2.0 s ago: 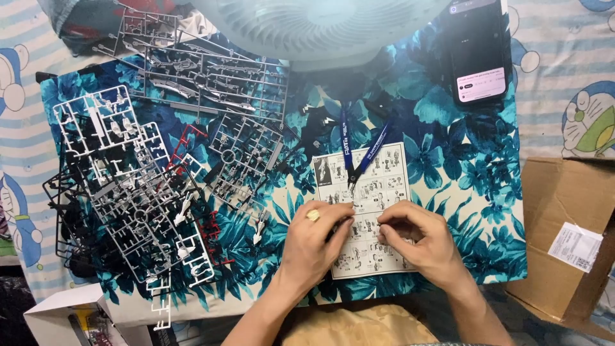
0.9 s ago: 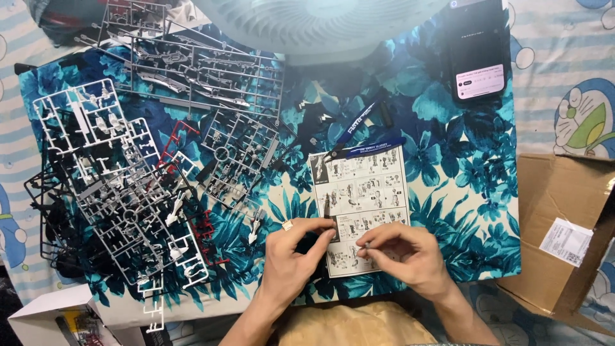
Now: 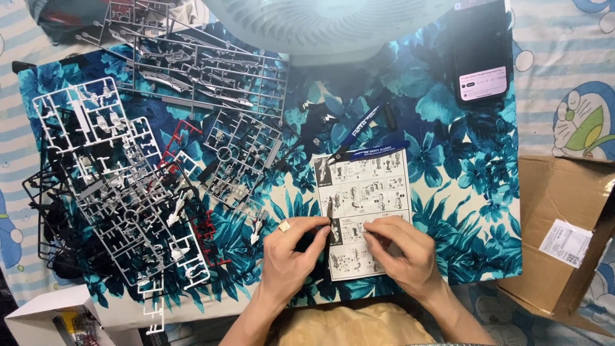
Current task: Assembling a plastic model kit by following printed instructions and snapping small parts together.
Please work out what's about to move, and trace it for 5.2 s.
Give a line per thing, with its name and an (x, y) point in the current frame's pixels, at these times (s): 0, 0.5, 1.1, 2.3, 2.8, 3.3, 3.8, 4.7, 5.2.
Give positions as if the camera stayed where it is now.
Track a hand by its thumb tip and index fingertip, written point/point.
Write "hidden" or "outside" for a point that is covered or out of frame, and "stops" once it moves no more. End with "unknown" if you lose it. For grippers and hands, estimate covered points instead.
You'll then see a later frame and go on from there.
left hand: (326, 230)/(326, 222) (333, 226)/(332, 214) (328, 231)/(329, 221) (321, 218)/(322, 210) (323, 218)/(323, 209) (324, 217)/(325, 206) (330, 218)/(331, 208) stops
right hand: (367, 237)/(366, 227) (367, 244)/(368, 234) (371, 238)/(372, 229) (366, 247)/(366, 240) (365, 247)/(365, 240) (360, 234)/(357, 230) (354, 216)/(352, 211) (353, 218)/(351, 211) (358, 214)/(356, 209)

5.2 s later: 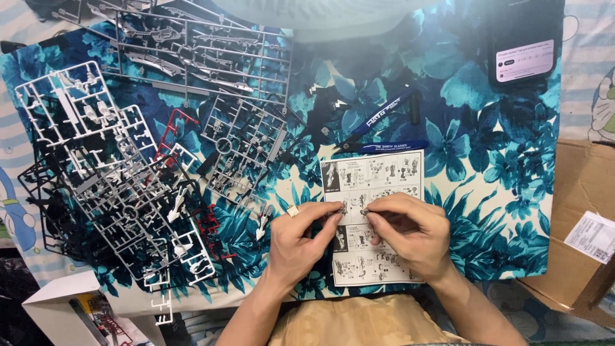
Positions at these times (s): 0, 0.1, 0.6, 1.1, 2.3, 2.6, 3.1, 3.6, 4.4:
small grey model connector piece: (366, 211) (370, 210) (389, 201) (410, 161) (411, 138) (411, 138) (409, 137) (411, 137) (420, 131)
left hand: (338, 216)/(339, 206) (332, 214)/(332, 204) (321, 209)/(324, 200) (323, 215)/(323, 206) (334, 219)/(334, 206) stops
right hand: (369, 216)/(368, 210) (373, 216)/(373, 207) (392, 207)/(395, 196) (414, 161)/(416, 156) (414, 146)/(414, 132) (414, 145)/(413, 131) (411, 138)/(413, 130) (412, 140)/(415, 126) (419, 133)/(424, 121)

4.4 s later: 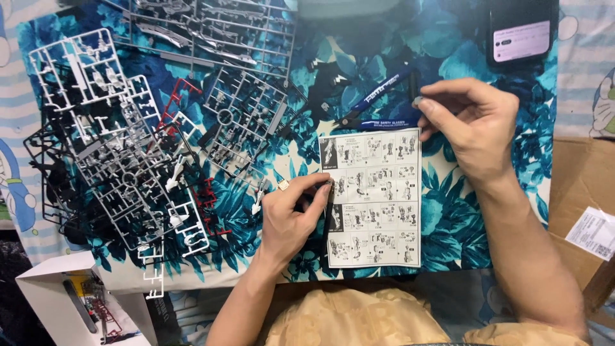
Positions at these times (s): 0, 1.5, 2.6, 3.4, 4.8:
small grey model joint piece: (332, 180) (327, 179) (326, 182) (334, 186) (357, 180)
small grey model connector piece: (417, 102) (416, 102) (416, 103) (408, 115) (374, 166)
left hand: (328, 190)/(328, 178) (324, 188)/(324, 176) (322, 191)/(323, 179) (331, 193)/(334, 181) (357, 186)/(354, 178)
right hand: (416, 103)/(421, 91) (416, 102)/(421, 92) (418, 103)/(421, 93) (413, 117)/(413, 109) (380, 169)/(379, 162)

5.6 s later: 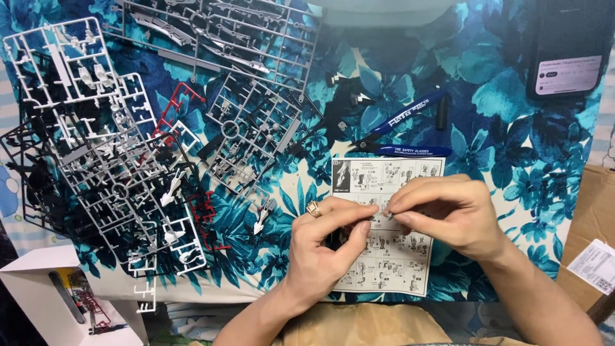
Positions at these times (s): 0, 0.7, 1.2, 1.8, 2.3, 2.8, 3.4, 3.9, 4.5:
small grey model joint piece: (373, 214) (374, 222) (379, 222) (379, 222) (374, 219) (375, 218) (375, 225) (377, 228) (376, 235)
small grey model connector piece: (388, 211) (441, 179) (440, 178) (431, 181) (412, 175) (412, 176) (413, 175) (404, 205) (382, 232)
left hand: (366, 223)/(375, 208) (375, 229)/(370, 219) (378, 230)/(374, 218) (379, 229)/(374, 218) (377, 227)/(371, 213) (375, 224)/(373, 212) (380, 231)/(375, 221) (377, 233)/(376, 224) (380, 242)/(376, 228)
right hand: (397, 217)/(394, 210) (451, 183)/(453, 175) (448, 182)/(448, 173) (440, 183)/(441, 175) (419, 177)/(418, 173) (419, 177)/(417, 173) (419, 176)/(419, 174) (406, 207)/(407, 203) (390, 231)/(388, 228)

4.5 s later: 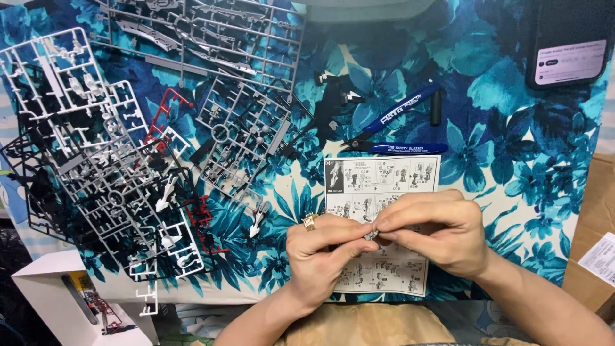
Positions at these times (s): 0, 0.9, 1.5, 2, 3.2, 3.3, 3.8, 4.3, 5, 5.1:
small grey model joint piece: (369, 236) (371, 240) (371, 245) (372, 247) (331, 256) (313, 251) (289, 272) (294, 284) (307, 279) (312, 277)
small grey model connector piece: (375, 233) (377, 236) (376, 241) (376, 243) hidden hidden (292, 269) (297, 282) hidden hidden
tiny grey model cap piece: (333, 125) (333, 125) (333, 125) (333, 125) (333, 125) (333, 125) hidden hidden (333, 250) (340, 254)
left hand: (373, 243)/(369, 228) (371, 243)/(370, 233) (374, 250)/(368, 240) (372, 251)/(369, 246) (332, 262)/(330, 252) (315, 256)/(311, 247) (290, 280)/(285, 268) (296, 289)/(286, 282) (310, 283)/(300, 276) (317, 283)/(307, 274)
right hand: (383, 232)/(380, 228) (382, 235)/(380, 226) (381, 240)/(379, 230) (379, 244)/(378, 232) (360, 249)/(354, 236) (361, 225)/(353, 211) (325, 139)/(323, 126) (329, 137)/(330, 129) (337, 264)/(323, 252) (341, 269)/(336, 252)

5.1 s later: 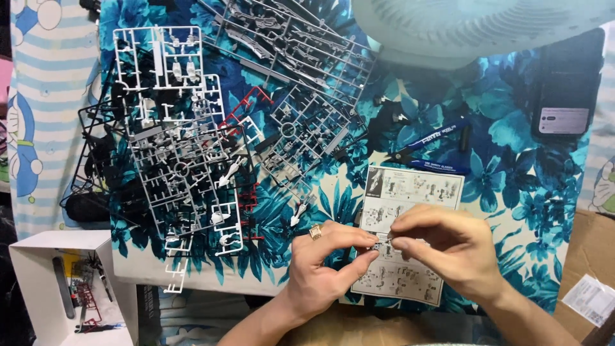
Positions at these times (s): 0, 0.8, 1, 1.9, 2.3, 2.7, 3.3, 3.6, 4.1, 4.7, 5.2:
small grey model joint piece: (375, 246) (394, 244) (393, 245) (392, 249) (391, 228) (374, 208) (367, 221) (373, 231) (390, 239) (385, 242) (390, 237)
small grey model connector piece: hidden hidden hidden hidden hidden (377, 209) (369, 222) (376, 231) (392, 239) hidden hidden
tiny grey model cap piece: (391, 236) (398, 243) (397, 244) (397, 251) (402, 235) (406, 222) (411, 204) (408, 217) (402, 241) (389, 236) (393, 233)
left hand: (377, 253)/(373, 242) (395, 249)/(389, 241) (393, 251)/(390, 242) (389, 252)/(391, 243) (388, 232)/(389, 226) (371, 215)/(372, 205) (365, 228)/(364, 217) (374, 239)/(372, 226) (390, 246)/(385, 234) stops
right hand: (396, 245)/(393, 230) (406, 257)/(408, 246) (407, 264)/(405, 251) (399, 258)/(404, 245) (404, 239)/(403, 229) (393, 232)/(395, 222) (426, 223)/(427, 200) (413, 214)/(412, 207) (406, 246)/(407, 230) (392, 242)/(393, 232) (394, 240)/(394, 230)

